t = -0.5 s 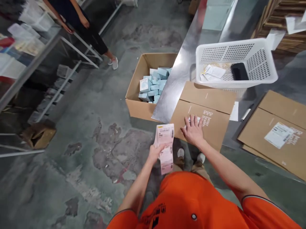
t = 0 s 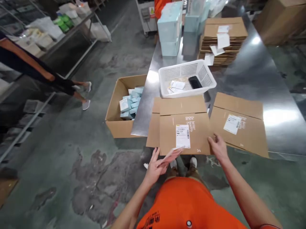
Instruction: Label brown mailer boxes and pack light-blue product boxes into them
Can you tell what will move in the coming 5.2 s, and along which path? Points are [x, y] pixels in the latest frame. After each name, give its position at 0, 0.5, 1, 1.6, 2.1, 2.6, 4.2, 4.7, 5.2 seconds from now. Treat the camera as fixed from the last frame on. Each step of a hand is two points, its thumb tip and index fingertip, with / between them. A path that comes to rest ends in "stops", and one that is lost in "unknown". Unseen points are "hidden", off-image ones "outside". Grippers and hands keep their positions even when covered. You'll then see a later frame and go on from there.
flat brown mailer box: [184, 125] [238, 122] [238, 122] [238, 122] [238, 122] hidden hidden hidden hidden
flat brown mailer box: [154, 124] [154, 124] [154, 124] [154, 124] [189, 126] [250, 124] [250, 124] hidden hidden
flat brown mailer box: hidden hidden hidden hidden [157, 123] [157, 123] [176, 128] [204, 126] [239, 123]
strip of shipping labels: [171, 156] [185, 153] [169, 157] [151, 154] [167, 161] [186, 157] [164, 142] [180, 147] [208, 157]
white shipping label: [183, 136] [232, 127] [232, 127] [232, 127] [232, 127] hidden hidden hidden hidden
white shipping label: hidden hidden hidden [169, 123] [190, 131] [246, 126] [246, 126] hidden hidden
white shipping label: hidden hidden hidden hidden hidden hidden [176, 129] [199, 127] [234, 124]
left hand: [166, 160]/[168, 156] [185, 156]/[183, 156] [170, 144]/[166, 150] [149, 152]/[149, 149] [166, 160]/[168, 157] [187, 157]/[184, 160] [162, 148]/[160, 148] unknown
right hand: [210, 137]/[212, 133] [219, 133]/[220, 124] [171, 146]/[174, 148] [162, 127]/[165, 118] [213, 136]/[214, 134] [208, 137]/[207, 126] [196, 131]/[196, 131] unknown

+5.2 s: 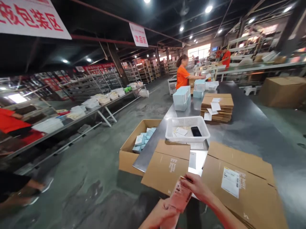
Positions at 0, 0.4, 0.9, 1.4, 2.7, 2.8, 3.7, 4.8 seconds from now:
flat brown mailer box: [167, 167] [167, 167] [167, 167] [167, 167] [229, 174] [236, 181] stops
strip of shipping labels: [179, 198] [163, 202] [148, 209] [139, 189] [165, 188] [167, 185] [154, 171] hidden
white shipping label: hidden hidden [162, 169] [161, 170] [220, 178] [230, 185] [231, 188] [231, 188]
right hand: [180, 181]/[182, 184] [165, 188]/[167, 193] [164, 166]/[167, 158] [162, 171]/[166, 164] [256, 190]/[256, 189] [253, 189]/[260, 190] [170, 180]/[177, 187] outside

